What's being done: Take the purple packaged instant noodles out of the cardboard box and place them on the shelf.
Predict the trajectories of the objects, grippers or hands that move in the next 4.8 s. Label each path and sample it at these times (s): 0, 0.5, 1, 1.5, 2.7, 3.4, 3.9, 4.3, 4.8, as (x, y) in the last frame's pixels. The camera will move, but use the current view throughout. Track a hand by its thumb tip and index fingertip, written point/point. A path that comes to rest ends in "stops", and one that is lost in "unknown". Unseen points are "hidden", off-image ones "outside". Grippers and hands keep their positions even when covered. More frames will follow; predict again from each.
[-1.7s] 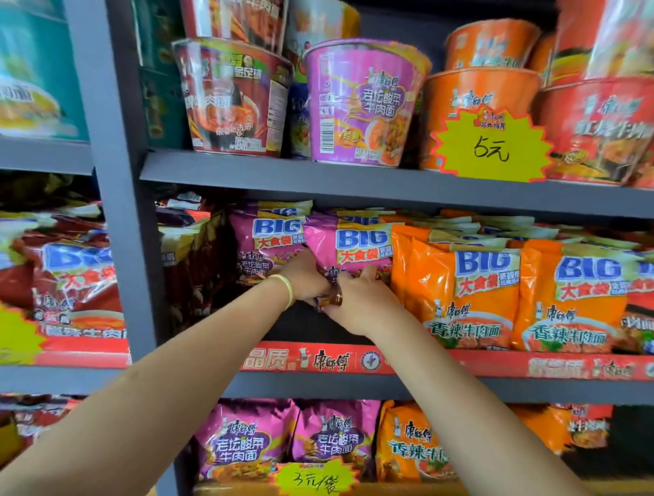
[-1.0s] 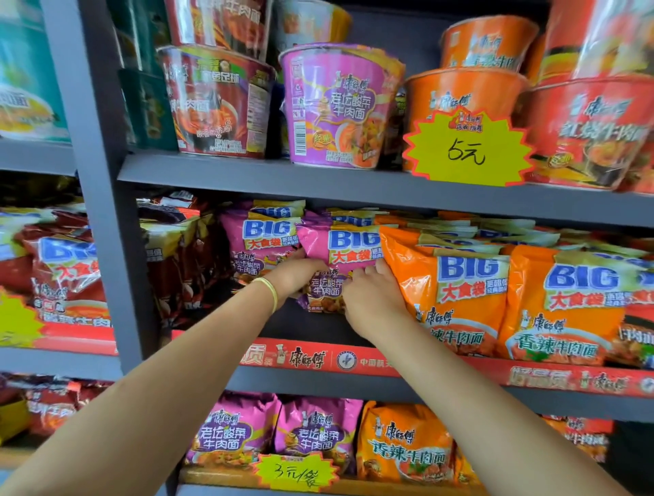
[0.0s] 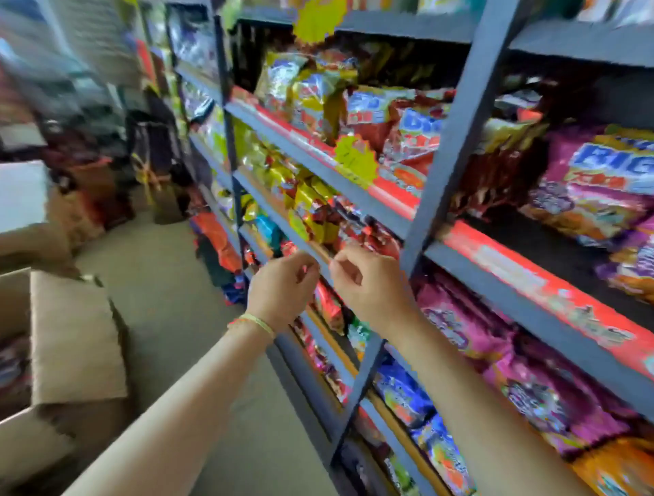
purple instant noodle packets: hidden outside outside (14, 361) (12, 282) (574, 216) outside (579, 178) (580, 187)
left hand: (315, 268)/(317, 270) outside outside outside (1, 287)/(11, 248) (518, 173)/(549, 210) (599, 201)/(614, 165) (514, 217)/(544, 170) (553, 240)/(574, 195)
right hand: (336, 265)/(339, 274) outside outside outside (48, 269)/(45, 259) (630, 267)/(596, 234) outside (557, 191)/(612, 185) (606, 212)/(644, 208)

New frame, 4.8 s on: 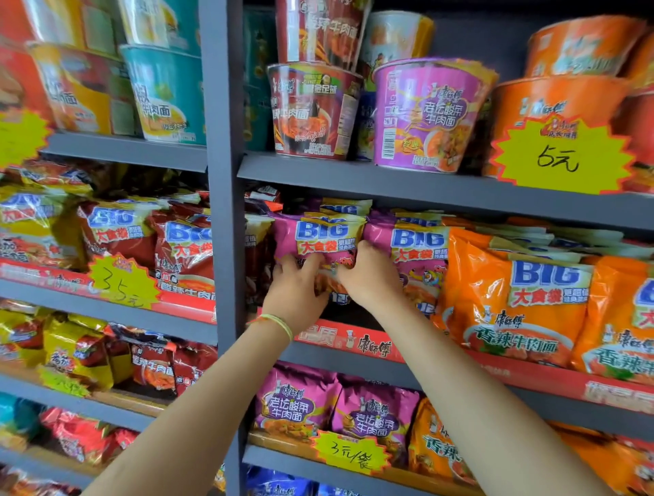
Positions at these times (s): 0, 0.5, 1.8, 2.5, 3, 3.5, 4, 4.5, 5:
left hand: (322, 292)/(319, 256) (319, 282)/(330, 219) outside unknown
right hand: (340, 262)/(356, 252) (393, 296)/(393, 232) outside unknown

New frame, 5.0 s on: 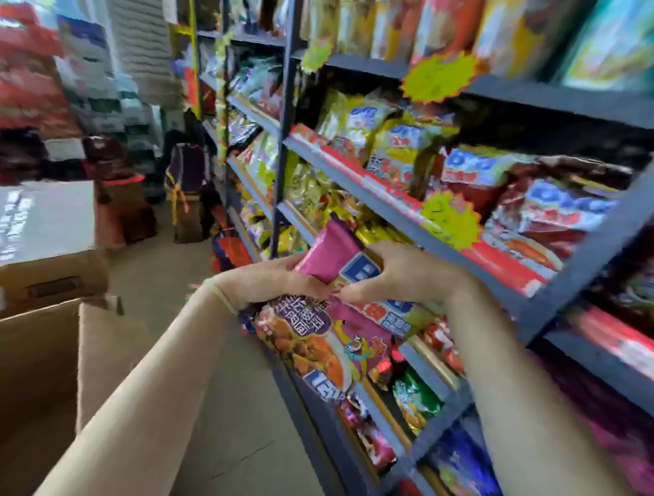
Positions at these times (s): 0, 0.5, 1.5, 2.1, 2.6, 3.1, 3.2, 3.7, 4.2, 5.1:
purple instant noodle packets: (335, 312) outside outside outside outside outside outside hidden hidden hidden
left hand: (331, 302)/(341, 269) outside outside outside outside outside outside (227, 346)/(234, 355) outside outside
right hand: (343, 296)/(361, 288) outside outside outside outside outside outside (264, 381)/(277, 373) outside outside

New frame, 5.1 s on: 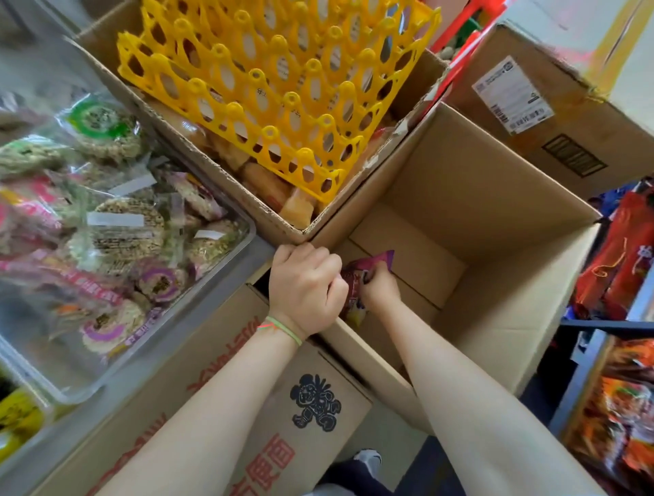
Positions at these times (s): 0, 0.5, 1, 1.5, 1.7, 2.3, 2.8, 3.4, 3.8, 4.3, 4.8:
purple instant noodle packet: (363, 284) (546, 277) hidden hidden hidden hidden hidden hidden hidden hidden hidden
left hand: (331, 268)/(325, 279) (520, 290)/(442, 222) unknown
right hand: (361, 280)/(370, 272) (598, 288)/outside unknown

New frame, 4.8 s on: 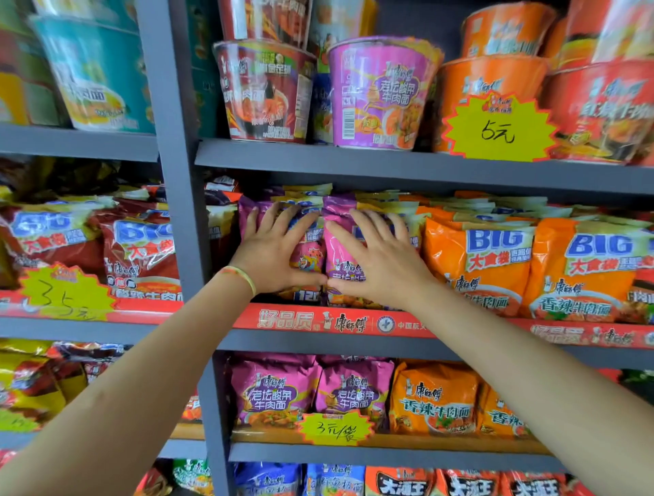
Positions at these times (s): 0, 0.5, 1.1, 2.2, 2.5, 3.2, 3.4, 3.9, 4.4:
left hand: (326, 278)/(314, 210) (310, 226)/(299, 213) (313, 206)/(292, 234) (396, 303)/(392, 225) (440, 282)/(401, 217) (460, 302)/(406, 215) (462, 308)/(439, 212) (418, 249)/(391, 209) (399, 251)/(375, 225)
right hand: (329, 280)/(333, 216) (328, 242)/(343, 207) (326, 230)/(351, 217) (447, 244)/(460, 213) (418, 252)/(433, 210) (436, 265)/(446, 211) (450, 295)/(463, 216) (449, 282)/(466, 217) (426, 258)/(436, 215)

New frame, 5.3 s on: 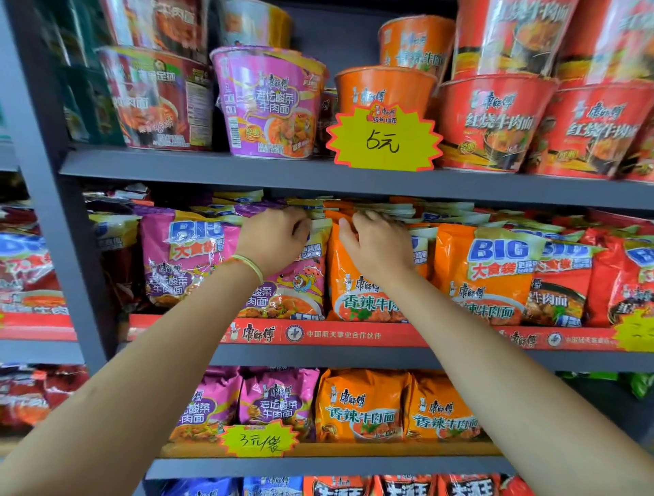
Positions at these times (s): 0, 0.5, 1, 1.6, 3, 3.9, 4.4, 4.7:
orange instant noodle packet: (484, 274) (484, 274) (481, 276) (478, 274) (470, 274) (470, 272) (467, 273) (463, 271)
left hand: (306, 214)/(299, 224) (368, 234)/(368, 224) (451, 223)/(439, 230) (511, 292)/(511, 247) (517, 304)/(495, 240) (515, 284)/(495, 238) stops
right hand: (345, 218)/(359, 236) (423, 226)/(417, 219) (528, 232)/(519, 228) (511, 232)/(510, 231) (553, 259)/(542, 251) (559, 244)/(559, 252) (520, 227)/(529, 255) (520, 228)/(544, 260)

